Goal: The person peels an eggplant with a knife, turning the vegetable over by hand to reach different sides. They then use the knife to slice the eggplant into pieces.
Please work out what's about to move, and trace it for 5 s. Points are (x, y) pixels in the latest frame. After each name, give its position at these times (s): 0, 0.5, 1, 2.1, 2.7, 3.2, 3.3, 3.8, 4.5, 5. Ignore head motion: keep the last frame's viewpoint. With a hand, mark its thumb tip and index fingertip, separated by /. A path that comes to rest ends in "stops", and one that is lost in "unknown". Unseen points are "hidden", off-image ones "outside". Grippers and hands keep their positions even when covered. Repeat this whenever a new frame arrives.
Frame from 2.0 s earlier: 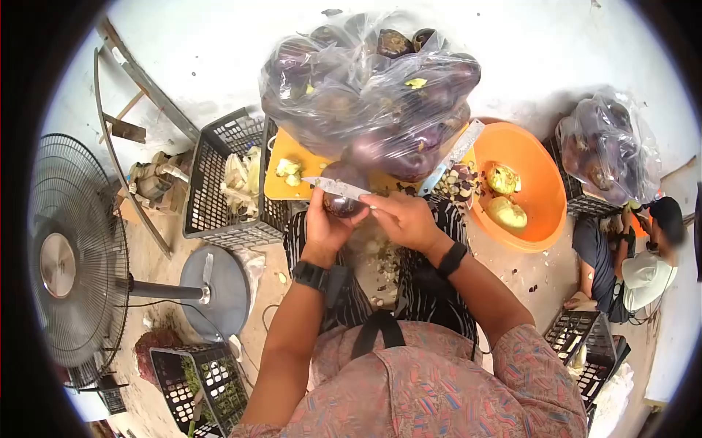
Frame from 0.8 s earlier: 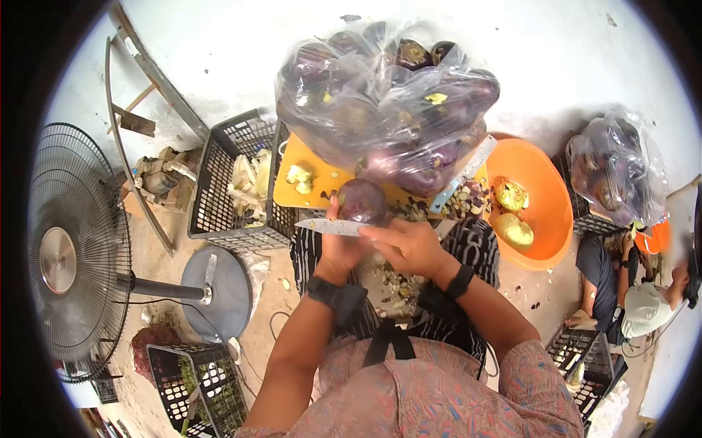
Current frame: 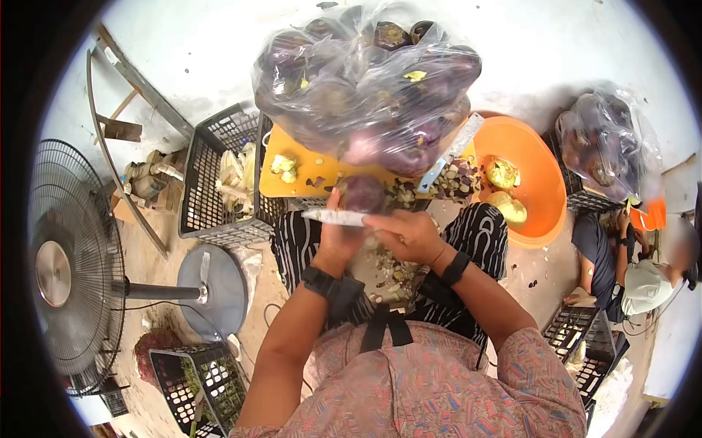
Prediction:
purple eggplant: (361, 199) (376, 172) (427, 81) (397, 160) (355, 206) (349, 198) (349, 198) (352, 202) (357, 205) (360, 205)
pointed steel knife: (342, 218) (409, 163) (495, 61) (440, 129) (368, 181) (347, 213) (344, 213) (363, 203) (344, 225) (351, 224)
left hand: (334, 189)/(361, 187) (360, 177)/(356, 160) (477, 275)/(474, 244) (339, 185)/(343, 175) (326, 189)/(345, 181) (317, 191)/(339, 188) (318, 192)/(339, 191) (322, 191)/(345, 186) (333, 195)/(355, 189) (334, 195)/(358, 190)
right hand: (382, 233)/(367, 220) (378, 196)/(404, 151) (428, 102)/(468, 77) (403, 183)/(431, 132) (398, 210)/(393, 187) (382, 238)/(368, 224) (381, 236)/(367, 224) (394, 220)/(379, 208) (382, 241)/(364, 234) (392, 236)/(373, 231)

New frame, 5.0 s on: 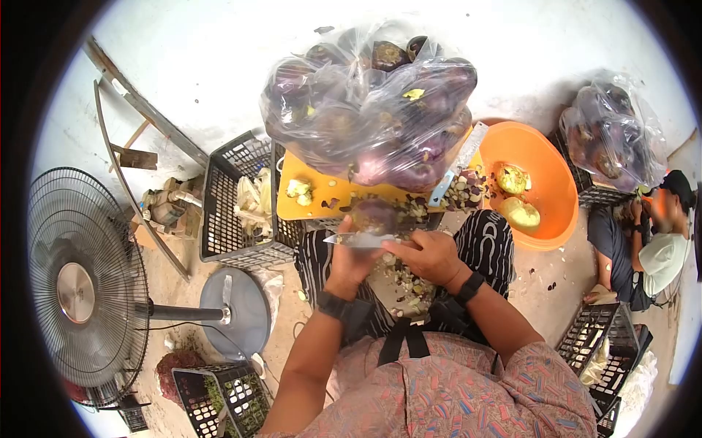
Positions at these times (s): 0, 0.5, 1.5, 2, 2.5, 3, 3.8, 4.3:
pointed steel knife: (365, 241) (361, 241) (363, 245) (365, 248) (367, 241) (371, 225) (358, 230) (363, 234)
left hand: (347, 215)/(370, 209) (343, 218)/(366, 211) (339, 220)/(364, 216) (344, 223)/(366, 220) (346, 219)/(369, 217) (336, 222)/(352, 215) (343, 228)/(361, 221) (337, 227)/(355, 218)
right hand: (405, 250)/(386, 246) (405, 246)/(382, 244) (400, 256)/(383, 250) (402, 255)/(385, 251) (409, 251)/(392, 245) (407, 243)/(394, 233) (396, 249)/(383, 238) (396, 250)/(382, 240)

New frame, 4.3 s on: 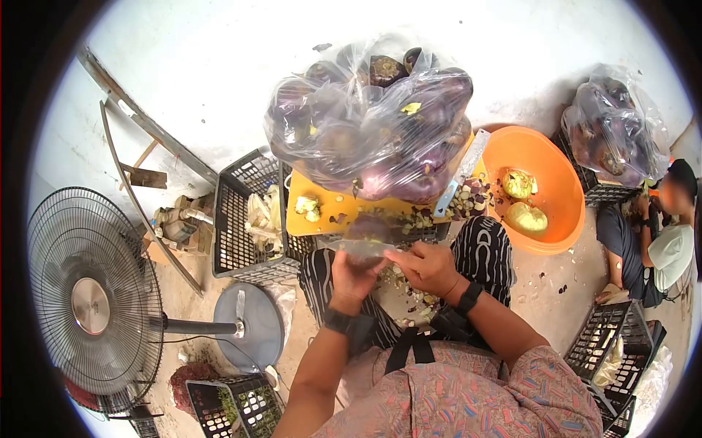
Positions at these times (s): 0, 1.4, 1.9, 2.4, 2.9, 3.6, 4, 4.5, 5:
purple eggplant: (367, 239) (354, 196) (355, 196) (355, 197) (354, 197) (354, 198) (354, 198) (353, 198) (344, 201)
pointed steel knife: (367, 249) (347, 197) (353, 201) (356, 198) (352, 191) (353, 191) (344, 179) (355, 201) (347, 214)
left hand: (343, 242)/(360, 233) (330, 196)/(351, 191) (328, 200)/(347, 194) (328, 198)/(347, 191) (326, 197)/(348, 187) (326, 197)/(346, 188) (325, 197)/(347, 186) (321, 205)/(340, 191) (308, 200)/(335, 189)
right hand: (400, 263)/(387, 254) (383, 215)/(364, 202) (393, 215)/(375, 204) (392, 215)/(377, 204) (385, 211)/(369, 198) (385, 214)/(370, 198) (381, 203)/(366, 187) (396, 222)/(381, 207) (393, 230)/(371, 218)

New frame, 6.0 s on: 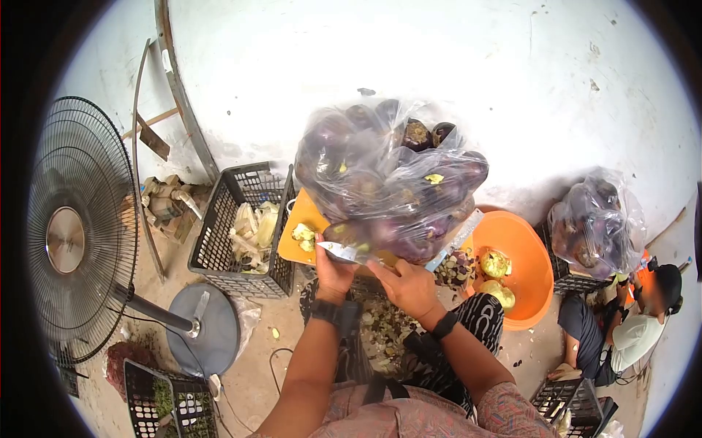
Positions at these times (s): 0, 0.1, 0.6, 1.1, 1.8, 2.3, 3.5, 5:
pointed steel knife: (348, 253) (348, 253) (351, 252) (357, 238) (359, 250) (361, 257) (360, 255) (362, 249)
right hand: (384, 276)/(370, 264) (384, 276)/(370, 264) (386, 274)/(371, 261) (385, 264)/(375, 248) (393, 276)/(383, 260) stops

